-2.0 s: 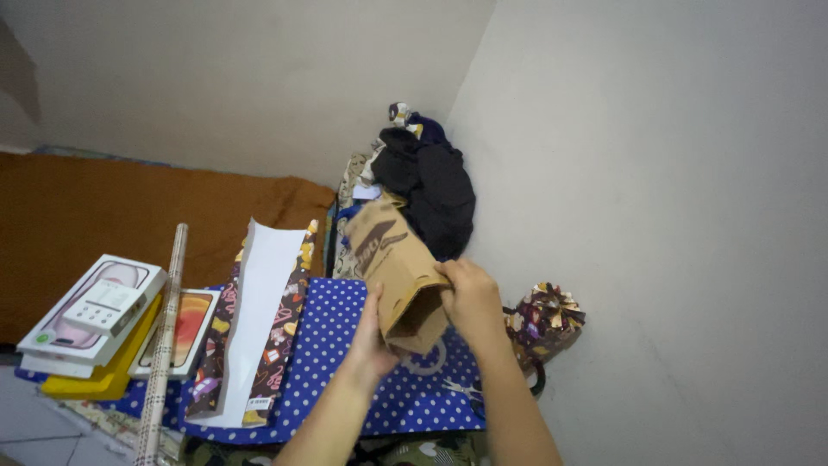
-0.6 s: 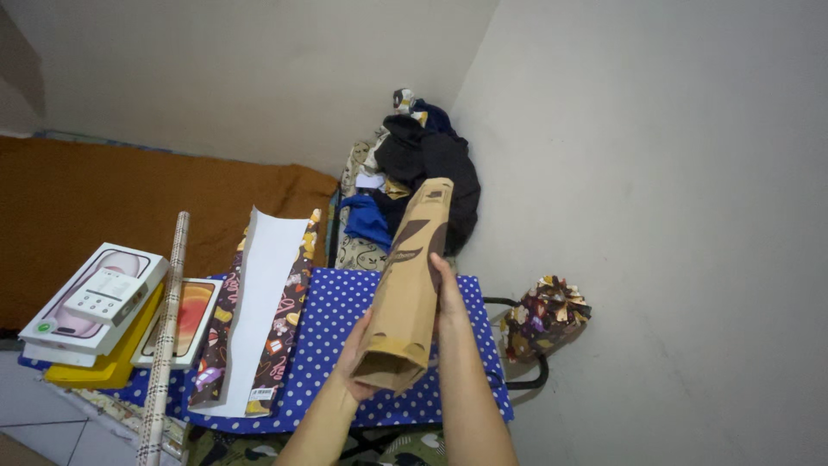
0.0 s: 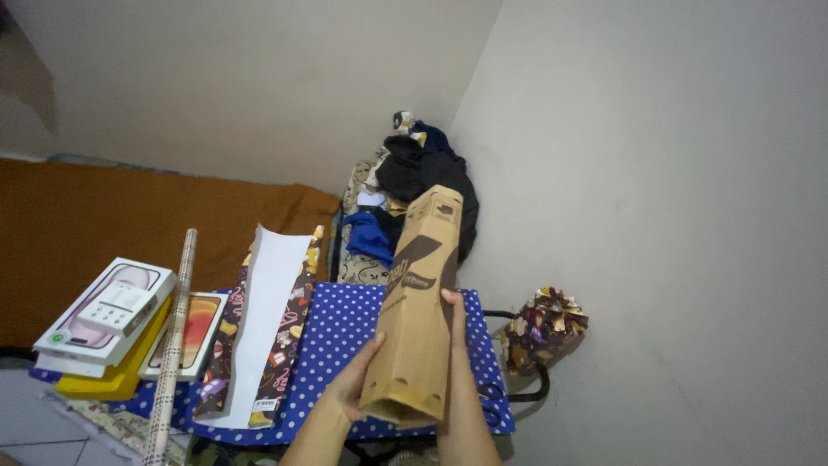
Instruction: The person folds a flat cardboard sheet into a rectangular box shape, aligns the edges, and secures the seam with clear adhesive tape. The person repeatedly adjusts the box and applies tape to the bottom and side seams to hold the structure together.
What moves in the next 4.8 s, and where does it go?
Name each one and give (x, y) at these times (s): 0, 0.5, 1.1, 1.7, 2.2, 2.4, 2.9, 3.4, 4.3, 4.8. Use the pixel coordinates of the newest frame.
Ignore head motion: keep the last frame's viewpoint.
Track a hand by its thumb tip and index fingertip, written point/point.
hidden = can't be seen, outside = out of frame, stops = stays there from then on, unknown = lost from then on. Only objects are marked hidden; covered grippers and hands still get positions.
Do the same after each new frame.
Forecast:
brown printed cardboard sheet: (419, 298) (386, 262) (395, 291) (386, 300) (394, 326) (399, 330) (382, 284) (423, 266) (426, 275) (391, 279)
left hand: (380, 338)/(412, 348) (404, 342)/(358, 317) (364, 363)/(358, 338) (344, 353)/(364, 350) (345, 372)/(387, 382) (352, 371)/(388, 377) (379, 349)/(364, 332) (392, 355)/(349, 316) (404, 362)/(378, 309) (387, 324)/(360, 289)
right hand: (444, 292)/(408, 291) (418, 299)/(428, 280) (449, 286)/(452, 267) (468, 239)/(469, 226) (416, 288)/(438, 255) (423, 289)/(446, 261) (423, 299)/(444, 279) (392, 319)/(435, 290) (438, 327)/(417, 307) (434, 292)/(410, 280)

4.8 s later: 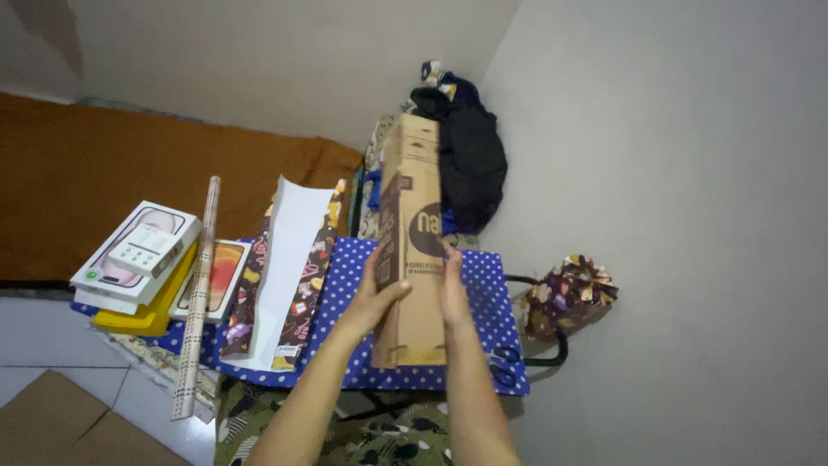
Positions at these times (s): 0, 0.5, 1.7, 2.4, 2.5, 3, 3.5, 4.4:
brown printed cardboard sheet: (413, 239) (387, 250) (414, 267) (404, 267) (405, 267) (398, 265) (396, 251) (404, 230)
left hand: (407, 284)/(381, 248) (366, 249)/(398, 244) (394, 291)/(388, 267) (392, 305)/(373, 264) (392, 315)/(374, 273) (388, 309)/(370, 272) (409, 318)/(377, 270) (405, 319)/(386, 262)
right hand: (456, 255)/(432, 242) (439, 276)/(433, 246) (408, 324)/(402, 306) (436, 304)/(441, 314) (433, 305)/(435, 310) (436, 309)/(441, 314) (447, 306)/(443, 302) (433, 303)/(437, 285)

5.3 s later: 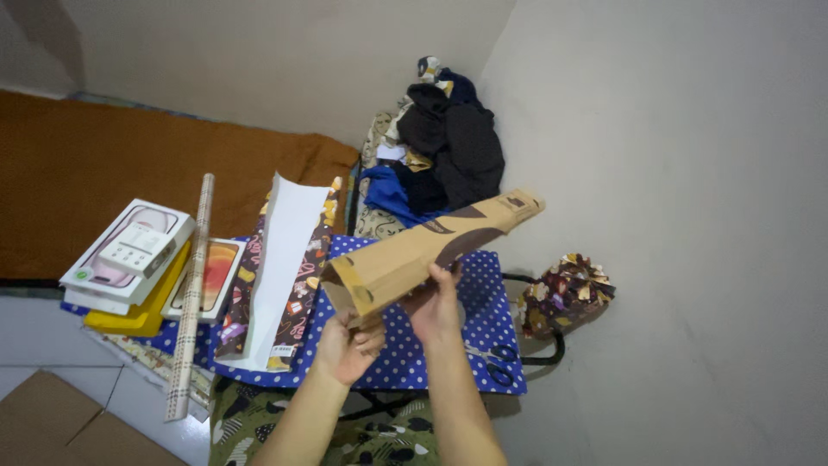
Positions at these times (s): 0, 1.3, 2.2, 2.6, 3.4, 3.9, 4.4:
brown printed cardboard sheet: (430, 252) (379, 252) (373, 233) (393, 240) (390, 260) (391, 289) (419, 285)
left hand: (360, 309)/(364, 313) (360, 311)/(355, 280) (373, 312)/(360, 259) (386, 274)/(363, 242) (284, 291)/(297, 276) (276, 296)/(294, 288) (313, 314)/(324, 300)
right hand: (434, 268)/(438, 249) (401, 317)/(413, 279) (423, 315)/(434, 284) (427, 304)/(437, 286) (502, 273)/(503, 277) (452, 289)/(444, 273) (437, 289)/(452, 268)

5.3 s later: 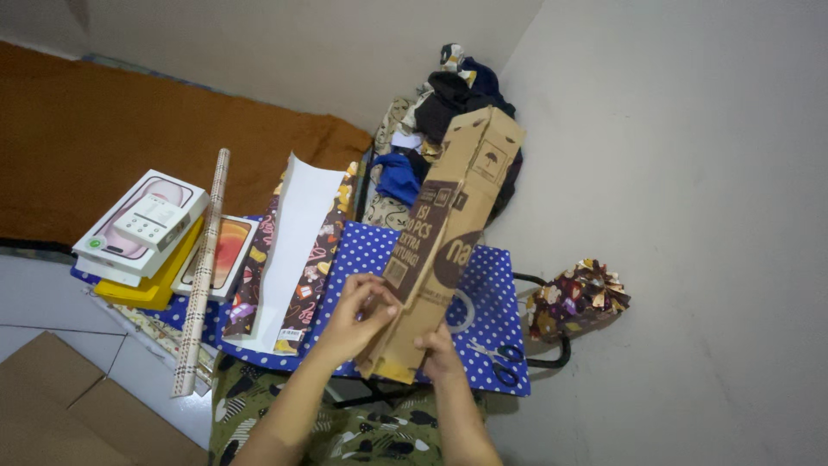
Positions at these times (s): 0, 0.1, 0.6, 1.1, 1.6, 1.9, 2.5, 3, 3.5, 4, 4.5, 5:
brown printed cardboard sheet: (439, 246) (436, 247) (407, 256) (405, 246) (390, 245) (412, 258) (440, 256) (432, 251) (388, 285) (418, 318) (414, 304) (409, 305)
left hand: (395, 312)/(387, 297) (400, 313)/(387, 281) (400, 300)/(368, 257) (396, 302)/(360, 258) (384, 317)/(375, 275) (386, 345)/(384, 289) (420, 334)/(381, 260) (419, 318)/(373, 257) (379, 311)/(373, 292) (384, 331)/(400, 314) (423, 308)/(397, 256) (418, 312)/(391, 263)
right hand: (419, 341)/(417, 301) (424, 344)/(415, 303) (428, 338)/(420, 290) (400, 347)/(425, 284) (392, 330)/(421, 283) (406, 326)/(421, 282) (411, 307)/(442, 278) (397, 296)/(442, 282) (396, 315)/(415, 293) (446, 307)/(427, 291) (434, 303)/(445, 256) (427, 308)/(441, 262)

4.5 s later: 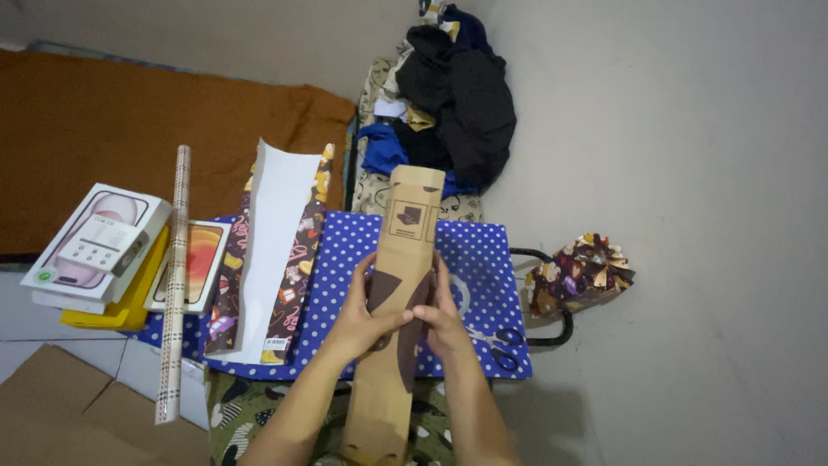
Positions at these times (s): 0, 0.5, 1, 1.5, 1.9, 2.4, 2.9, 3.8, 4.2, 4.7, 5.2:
brown printed cardboard sheet: (399, 311) (393, 313) (376, 324) (376, 321) (381, 326) (386, 324) (387, 302) (384, 338) (384, 340) (402, 339) (384, 341)
left hand: (408, 317)/(377, 257) (402, 323)/(368, 269) (390, 302)/(372, 253) (393, 304)/(346, 243) (387, 334)/(342, 270) (378, 326)/(346, 275) (358, 293)/(340, 258) (368, 282)/(375, 274) (381, 293)/(380, 282) (385, 316)/(386, 312) (353, 316)/(348, 332)
right hand: (418, 311)/(431, 250) (411, 317)/(426, 258) (396, 333)/(415, 261) (406, 334)/(419, 265) (400, 330)/(423, 270) (398, 331)/(427, 263) (386, 331)/(416, 269) (375, 281)/(364, 260) (390, 283)/(384, 272) (408, 282)/(408, 274) (374, 257)/(362, 229)

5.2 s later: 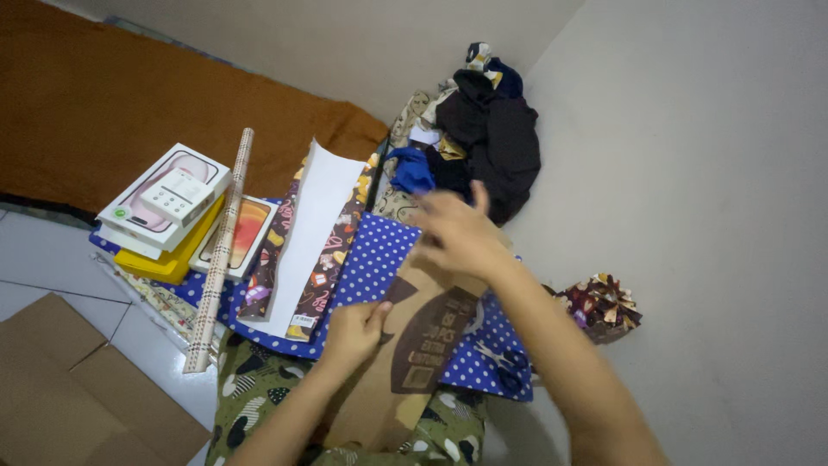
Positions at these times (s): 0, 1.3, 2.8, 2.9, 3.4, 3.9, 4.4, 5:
brown printed cardboard sheet: (411, 334) (442, 316) (437, 329) (436, 329) (430, 322) (426, 316) (419, 318) (396, 315)
left hand: (388, 305)/(378, 320) (444, 316)/(422, 265) (395, 287)/(395, 286) (394, 282)/(394, 280) (393, 300)/(384, 303) (387, 311)/(374, 312) (371, 308)/(361, 291) (406, 337)/(349, 285)
right hand: (421, 253)/(415, 226) (482, 295)/(448, 270) (425, 287)/(417, 280) (422, 287)/(415, 280) (431, 280)/(425, 274) (434, 270)/(428, 269) (430, 267)/(424, 267) (436, 330)/(448, 304)

